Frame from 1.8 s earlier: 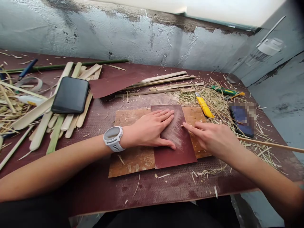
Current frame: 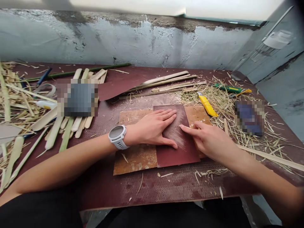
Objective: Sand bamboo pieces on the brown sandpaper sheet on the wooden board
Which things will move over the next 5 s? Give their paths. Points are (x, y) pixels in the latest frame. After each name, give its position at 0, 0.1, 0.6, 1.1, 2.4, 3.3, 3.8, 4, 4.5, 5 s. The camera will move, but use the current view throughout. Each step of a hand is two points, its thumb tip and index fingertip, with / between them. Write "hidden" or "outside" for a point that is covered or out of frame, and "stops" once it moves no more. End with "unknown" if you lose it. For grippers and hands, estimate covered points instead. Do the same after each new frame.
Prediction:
long thin bamboo strip: (247, 149) (243, 145) (247, 144) (250, 148) (253, 143) (253, 141) (260, 151) (246, 142) (250, 142) (267, 149)
left hand: (177, 148)/(177, 115) (176, 149)/(176, 115) (177, 150)/(178, 115) (178, 150)/(179, 115) (176, 150)/(172, 111) stops
right hand: (193, 133)/(179, 126) (189, 129)/(177, 123) (188, 129)/(176, 123) (190, 130)/(177, 123) (188, 123)/(178, 118) (189, 125)/(177, 120) (189, 126)/(180, 122) (182, 118)/(173, 112) (187, 120)/(177, 115) (197, 127)/(184, 122)

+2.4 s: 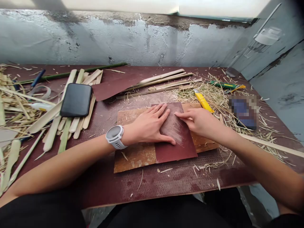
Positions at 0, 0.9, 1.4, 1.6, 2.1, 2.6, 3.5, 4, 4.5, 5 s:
long thin bamboo strip: (247, 137) (247, 135) (254, 143) (240, 136) (245, 135) (260, 141) (248, 127) (206, 124) (243, 131) (238, 127)
worn brown sandpaper sheet with dust marks: (173, 132) (173, 132) (173, 132) (173, 132) (173, 132) (173, 132) (169, 133) (155, 132) (154, 127) (154, 123)
left hand: (175, 146)/(170, 109) (175, 145)/(168, 107) (175, 145)/(168, 107) (175, 146)/(169, 107) (175, 145)/(169, 108) (175, 146)/(169, 108) (170, 147)/(171, 108) (148, 124)/(165, 128) (168, 136)/(171, 125) (173, 132)/(172, 123)
right hand: (185, 120)/(176, 116) (187, 122)/(176, 117) (187, 123)/(178, 120) (180, 116)/(170, 110) (185, 117)/(175, 113) (194, 123)/(182, 119) (180, 111)/(171, 108) (195, 124)/(182, 116) (194, 125)/(184, 122) (194, 132)/(182, 128)

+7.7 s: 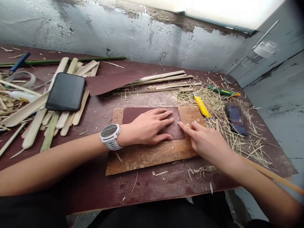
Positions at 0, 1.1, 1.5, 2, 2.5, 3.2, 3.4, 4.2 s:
long thin bamboo strip: (251, 163) (252, 169) (240, 150) (231, 146) (234, 147) (235, 147) (248, 155) (236, 147)
left hand: (172, 139)/(174, 119) (172, 140)/(170, 117) (172, 140)/(171, 116) (172, 140)/(170, 114) (172, 140)/(170, 114) (172, 140)/(174, 104) (172, 140)/(174, 104) (172, 140)/(172, 109)
right hand: (193, 134)/(180, 123) (195, 142)/(180, 129) (185, 125)/(173, 114) (183, 123)/(172, 112) (186, 131)/(172, 121) (181, 125)/(170, 114) (195, 139)/(179, 128) (185, 128)/(173, 117)

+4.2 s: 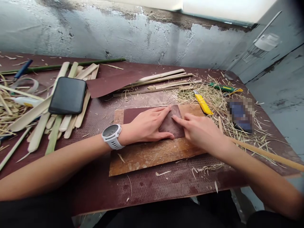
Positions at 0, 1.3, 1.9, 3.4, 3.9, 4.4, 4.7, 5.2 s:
long thin bamboo strip: (240, 144) (235, 144) (233, 147) (257, 156) (244, 149) (228, 139) (275, 150) (270, 156)
right hand: (187, 126)/(174, 116) (182, 121)/(172, 110) (181, 124)/(172, 112) (194, 138)/(177, 129) (188, 132)/(173, 121) (176, 122)/(166, 113) (202, 134)/(186, 127) (199, 134)/(187, 128)

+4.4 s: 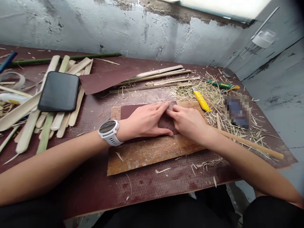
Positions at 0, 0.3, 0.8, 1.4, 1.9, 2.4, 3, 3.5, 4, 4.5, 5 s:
long thin bamboo strip: (228, 135) (275, 145) (269, 151) (251, 144) (250, 137) (243, 123) (221, 79) (209, 70) (210, 71) (244, 69) (235, 74)
left hand: (173, 135)/(172, 103) (174, 135)/(171, 103) (173, 136)/(171, 103) (173, 134)/(175, 114) (174, 132)/(180, 119) (177, 127)/(180, 116) (175, 110)/(177, 111) (177, 127)/(185, 115) (174, 125)/(183, 119) (174, 123)/(170, 115) (175, 133)/(171, 112)
right hand: (176, 118)/(165, 109) (202, 130)/(186, 124) (199, 130)/(187, 125) (194, 130)/(185, 125) (201, 133)/(187, 127) (193, 124)/(186, 123) (182, 112)/(183, 114) (187, 107)/(183, 105) (185, 113)/(184, 103) (182, 115)/(186, 108) (178, 120)/(179, 120)

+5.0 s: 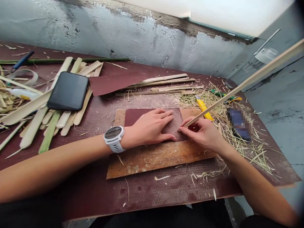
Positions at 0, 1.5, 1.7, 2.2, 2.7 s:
long thin bamboo strip: (237, 89) (242, 101) (245, 95) (240, 81) (236, 88)
right hand: (180, 128)/(181, 128) (178, 127)/(180, 127) (177, 124)/(179, 125) (178, 122)/(179, 123) (178, 125)/(178, 125)

